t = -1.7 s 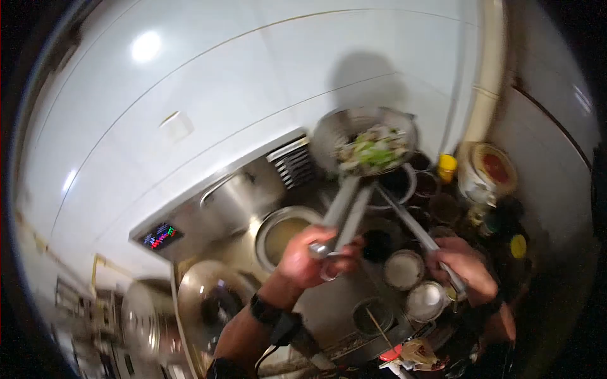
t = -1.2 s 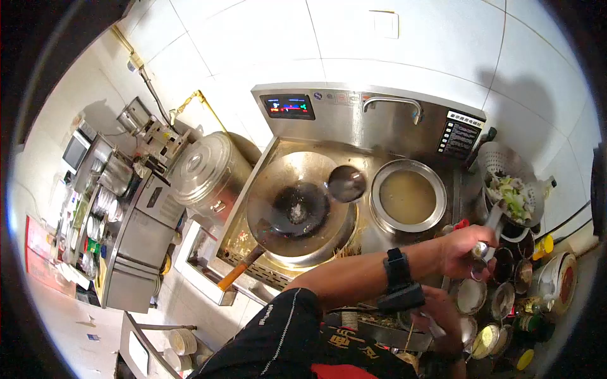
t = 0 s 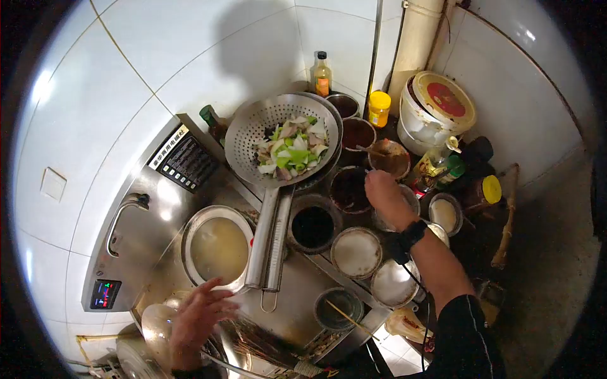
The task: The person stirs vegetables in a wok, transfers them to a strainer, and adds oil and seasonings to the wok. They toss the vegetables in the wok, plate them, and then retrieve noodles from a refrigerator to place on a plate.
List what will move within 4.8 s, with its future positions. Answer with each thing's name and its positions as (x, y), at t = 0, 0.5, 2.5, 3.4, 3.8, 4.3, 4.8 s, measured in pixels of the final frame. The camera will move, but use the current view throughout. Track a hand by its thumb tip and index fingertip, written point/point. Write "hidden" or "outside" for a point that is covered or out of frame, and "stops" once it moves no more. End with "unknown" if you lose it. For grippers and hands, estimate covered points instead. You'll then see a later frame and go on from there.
steel wok with wooden handle: (166, 332) (166, 332) hidden (186, 348) (190, 340) stops
metal chili paste spoon: (365, 171) (358, 189) hidden (184, 367) (145, 361) hidden hidden
left hand: (198, 292)/(218, 280) (143, 364)/(148, 345) unknown

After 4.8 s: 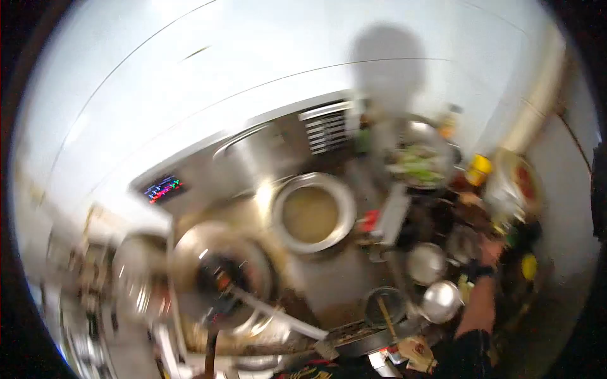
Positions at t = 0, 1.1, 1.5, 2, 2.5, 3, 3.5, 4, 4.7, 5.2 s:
glass chili sauce jar with red label: (493, 237) outside outside outside (124, 368) outside (144, 376) outside (542, 222) (478, 275)
long metal chili sauce spoon: hidden (188, 357) outside outside (175, 339) (189, 297) (168, 325) (268, 358) (532, 220) hidden
left hand: (212, 373)/outside outside/(173, 359) outside/(167, 377) outside/(166, 372) (182, 360)/(169, 344) (182, 374)/(169, 359) (189, 370)/(175, 356) (261, 368)/(251, 348) (231, 323)/(212, 288) (400, 318)/(415, 274)
right hand: (471, 243)/(487, 237) outside/(186, 361) outside outside (174, 334)/(176, 336) (197, 304)/(193, 299) (177, 330)/(172, 323) outside/(251, 342) (510, 218)/(529, 209) (444, 298)/(476, 241)

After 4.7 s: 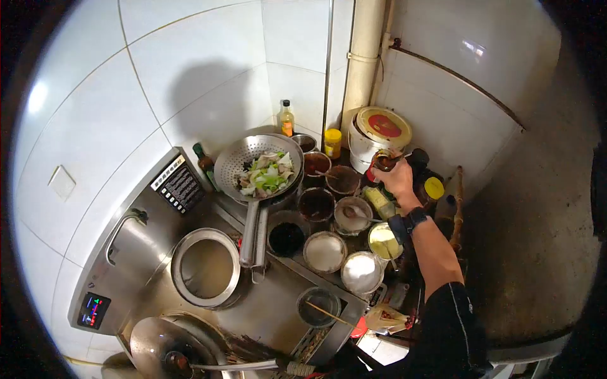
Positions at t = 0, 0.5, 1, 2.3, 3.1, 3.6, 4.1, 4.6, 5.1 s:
glass chili sauce jar with red label: (382, 165) (316, 267) (239, 329) (235, 326) (282, 303) (362, 200) hidden hidden hidden
long metal chili sauce spoon: (400, 157) hidden hidden hidden (317, 302) (403, 168) hidden hidden hidden
clear oil bottle with yellow label: (381, 203) (381, 203) (380, 201) (380, 172) stops
left hand: outside/(162, 373) (287, 327)/(266, 288) (271, 328)/(250, 315) (259, 327)/(244, 314) (287, 301)/(278, 287) (248, 346)/(226, 308) outside outside outside
right hand: (374, 170)/(392, 150) (315, 292)/(311, 228) (391, 217)/(397, 209) (388, 158)/(392, 140) (301, 315)/(279, 271) (354, 218)/(361, 186) (366, 188)/(370, 177) (268, 330)/(257, 318) outside

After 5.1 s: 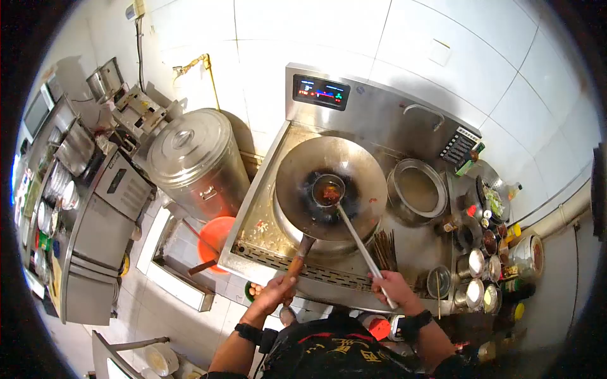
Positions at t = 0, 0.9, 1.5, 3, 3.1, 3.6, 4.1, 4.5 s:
perforated steel strainer with long handle: (490, 195) (490, 195) (496, 198) (292, 177) (287, 177) (309, 163) (314, 134) (380, 118)
long-handled steel ladle: (353, 232) (389, 204) (420, 219) (376, 257) (386, 253) (374, 245) (395, 234) (419, 248)
left hand: (295, 278)/(295, 285) (450, 234)/(446, 215) (490, 234)/(494, 227) (274, 286)/(273, 280) (273, 281)/(272, 277) (287, 257)/(282, 253) (288, 238)/(284, 231) (352, 219)/(348, 207)
right hand: (376, 281)/(371, 281) (377, 271)/(376, 275) (402, 277)/(397, 279) (375, 305)/(378, 294) (379, 300)/(387, 283) (389, 294)/(388, 276) (403, 297)/(406, 278) (402, 298)/(406, 279)

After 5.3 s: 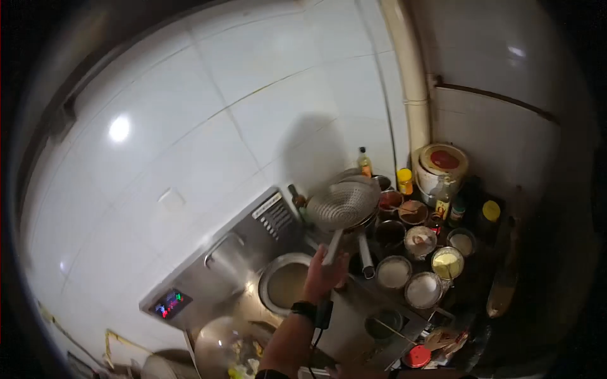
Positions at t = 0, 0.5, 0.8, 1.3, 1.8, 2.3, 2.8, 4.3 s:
long-handled steel ladle: (271, 374) (265, 373) outside outside outside outside outside outside
steel wok with wooden handle: (230, 351) (230, 351) (234, 361) outside outside outside outside (227, 374)
left hand: (329, 248)/(343, 251) outside outside outside outside outside outside outside
right hand: (333, 372)/(322, 361) outside outside outside outside outside outside outside

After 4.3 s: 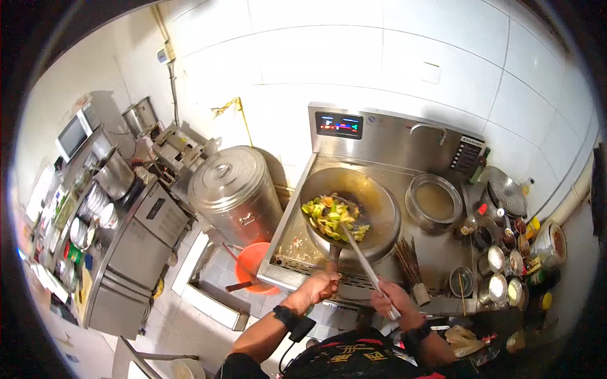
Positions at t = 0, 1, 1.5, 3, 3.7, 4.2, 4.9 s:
long-handled steel ladle: (359, 254) (385, 263) (387, 262) (399, 219) (473, 259) (478, 263) (488, 253)
steel wok with wooden handle: (349, 207) (355, 214) (354, 212) (365, 206) stops
small metal seasoning spoon: hidden hidden hidden (517, 291) (520, 287) (524, 287) (510, 256)
left hand: (340, 275)/(337, 278) (358, 280)/(355, 287) (348, 275)/(345, 280) (377, 267)/(375, 268) (447, 274)/(445, 276) (453, 273)/(447, 274) (467, 266)/(466, 267)
right hand: (380, 288)/(372, 285) (434, 320)/(431, 297) (426, 313)/(423, 291) (493, 296)/(491, 295) (516, 297)/(512, 297) (521, 305)/(519, 304) (505, 264)/(505, 264)

